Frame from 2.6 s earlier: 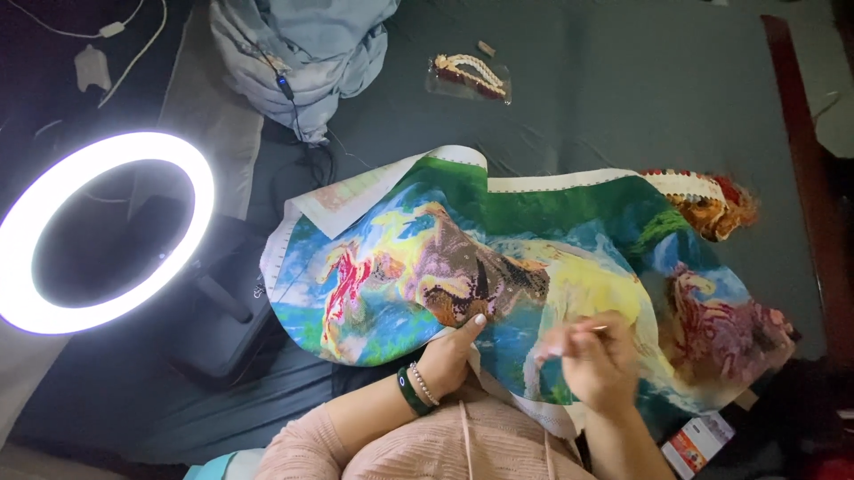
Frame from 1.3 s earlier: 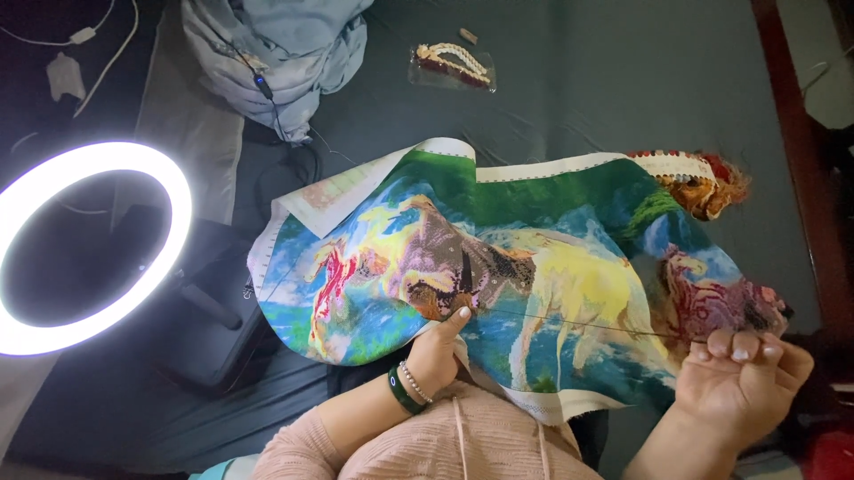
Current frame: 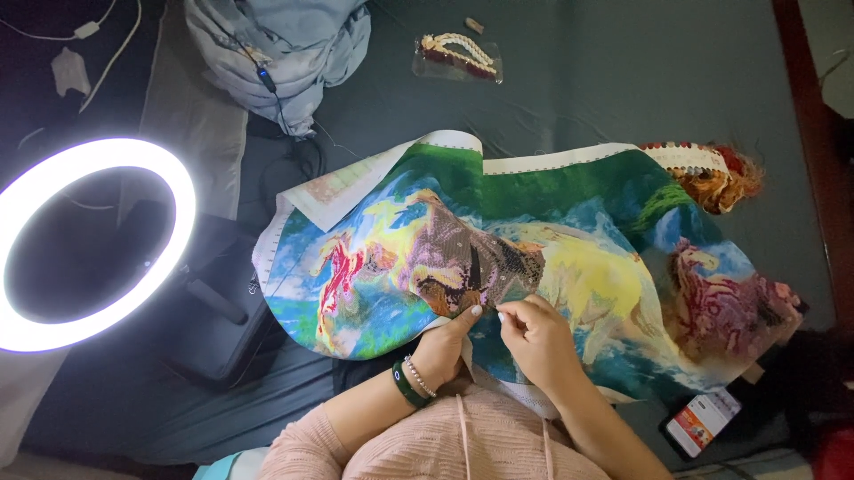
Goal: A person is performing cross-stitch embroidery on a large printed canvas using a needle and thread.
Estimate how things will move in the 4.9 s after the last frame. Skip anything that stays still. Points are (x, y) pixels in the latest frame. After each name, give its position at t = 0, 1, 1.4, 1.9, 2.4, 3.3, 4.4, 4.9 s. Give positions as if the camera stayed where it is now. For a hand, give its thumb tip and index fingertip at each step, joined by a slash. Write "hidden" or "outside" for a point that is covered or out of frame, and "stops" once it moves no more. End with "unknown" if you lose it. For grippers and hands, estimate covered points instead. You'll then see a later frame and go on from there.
left hand: (476, 306)/(469, 348) (492, 303)/(476, 321) (482, 305)/(489, 309) (478, 316)/(482, 315) (468, 328)/(467, 318) (472, 316)/(471, 315) (482, 312)/(481, 317) (479, 316)/(479, 313)

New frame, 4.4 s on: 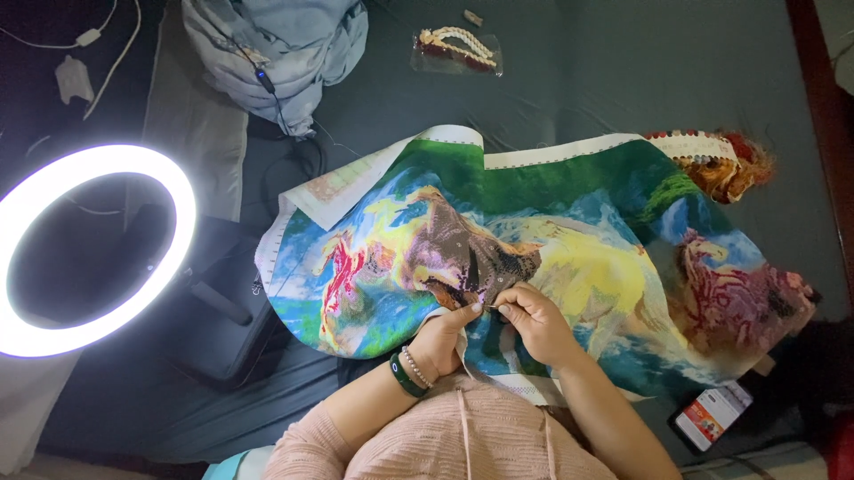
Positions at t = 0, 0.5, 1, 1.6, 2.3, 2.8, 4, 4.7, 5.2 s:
needle with dark thread: (490, 307) (490, 306) (486, 304) (471, 308) (632, 291) (686, 294) (496, 308) stops
left hand: (485, 308)/(484, 313) (482, 312)/(482, 310) (473, 319)/(472, 316) (480, 335)/(486, 326) (484, 314)/(452, 349) (480, 337)/(488, 310) (475, 333)/(484, 304) (477, 306)/(458, 341) (476, 307)/(462, 330)
right hand: (502, 305)/(494, 306) (503, 305)/(495, 307) (493, 304)/(492, 301) (482, 313)/(475, 308) (683, 297)/(695, 297) (752, 317)/(752, 312) (507, 318)/(500, 310) (508, 308)/(499, 305) (506, 306)/(498, 306)

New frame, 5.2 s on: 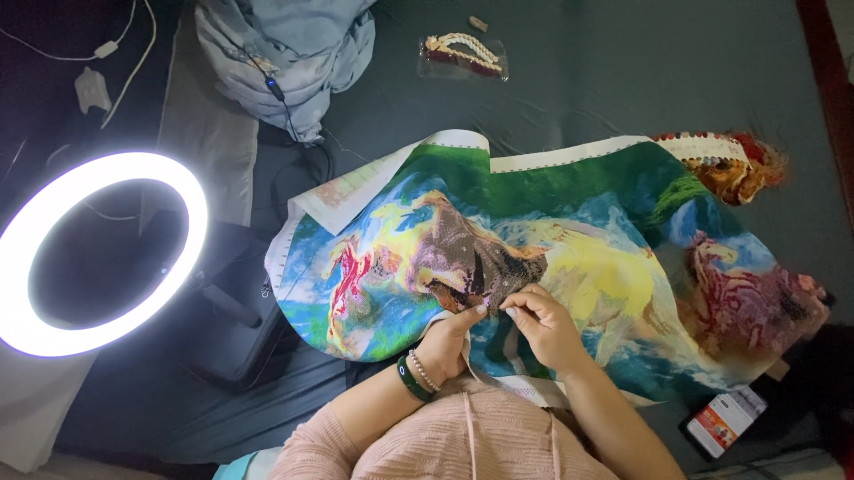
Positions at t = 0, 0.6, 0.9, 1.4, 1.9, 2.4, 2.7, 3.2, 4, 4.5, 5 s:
printed horse cross-stitch canvas: (524, 261) (525, 262) (525, 262) (526, 262) (525, 262) (525, 262) (525, 262) (525, 262) (531, 198) stops
left hand: (483, 310)/(468, 333) (489, 308)/(473, 320) (481, 313)/(461, 326) (484, 315)/(460, 331) (484, 318)/(459, 337) (479, 315)/(470, 325) (479, 316)/(474, 327) (483, 310)/(465, 347) (426, 231)/(437, 175) unknown
right hand: (512, 308)/(504, 308) (513, 307)/(505, 306) (512, 306)/(505, 305) (513, 304)/(505, 306) (514, 308)/(504, 307) (512, 308)/(504, 307) (510, 307)/(503, 307) (503, 303)/(498, 302) (550, 134)/(560, 114) (575, 92)/(576, 73) (726, 162)/(693, 128)

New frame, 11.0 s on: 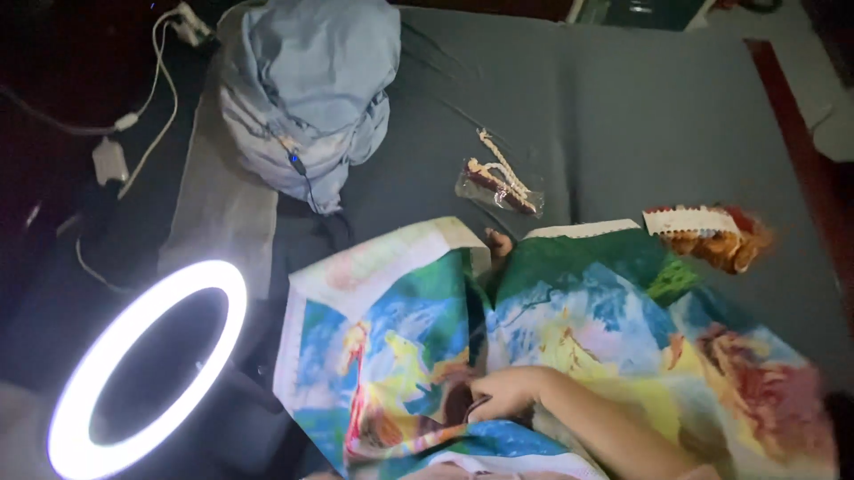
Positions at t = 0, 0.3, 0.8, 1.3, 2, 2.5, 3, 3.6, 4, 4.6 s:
printed horse cross-stitch canvas: (534, 357) (550, 376) (561, 377) (586, 395) stops
gray finger sleeve thimble: hidden hidden (523, 250) (565, 353) (559, 370) (558, 366) (553, 370) (558, 373) (550, 366) (549, 390)
right hand: (471, 418)/(485, 407) (508, 263)/(514, 265) (524, 249)/(517, 254) (563, 340)/(559, 345) (563, 375)/(560, 365) (565, 366)/(558, 359) (562, 377)/(557, 363) (563, 366)/(563, 376) (587, 376)/(584, 361) (560, 397)/(577, 367)

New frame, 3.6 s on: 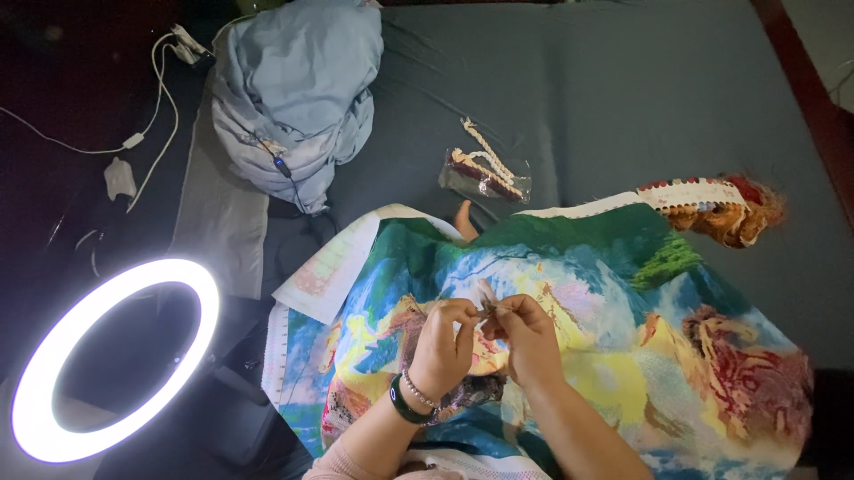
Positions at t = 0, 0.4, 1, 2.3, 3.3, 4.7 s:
gray finger sleeve thimble: (490, 311) (480, 303) (475, 325) (475, 332) (494, 312) (488, 317)
left hand: (469, 319)/(466, 321) (465, 314)/(457, 309) (491, 346)/(481, 355) (464, 340)/(471, 339) (496, 337)/(504, 338) (461, 335)/(474, 338)
right hand: (500, 306)/(498, 315) (515, 313)/(515, 297) (489, 334)/(510, 305) (509, 343)/(499, 330) (555, 312)/(527, 271) (488, 369)/(486, 355)

